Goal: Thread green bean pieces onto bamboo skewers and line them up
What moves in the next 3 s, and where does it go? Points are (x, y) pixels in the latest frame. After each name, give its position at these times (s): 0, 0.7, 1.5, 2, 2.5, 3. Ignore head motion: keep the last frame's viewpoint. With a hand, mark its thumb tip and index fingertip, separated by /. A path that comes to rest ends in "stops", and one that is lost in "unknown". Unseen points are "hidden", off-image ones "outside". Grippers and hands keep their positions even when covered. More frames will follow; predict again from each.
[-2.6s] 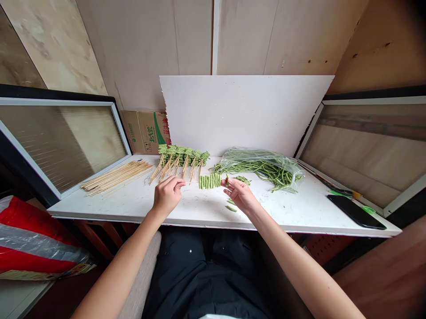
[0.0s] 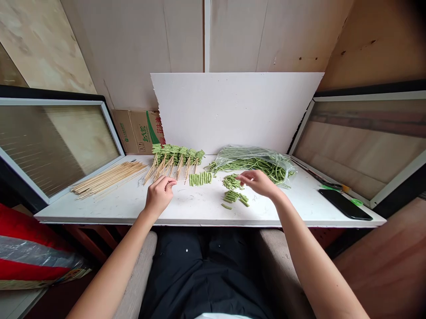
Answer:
short green bean piece: (236, 176) (223, 181) (220, 177) stops
right hand: (236, 177)/(238, 182) (223, 180)/(222, 181) (223, 175)/(219, 179) (222, 176)/(219, 177) (221, 177)/(220, 179) (220, 178)/(219, 182)

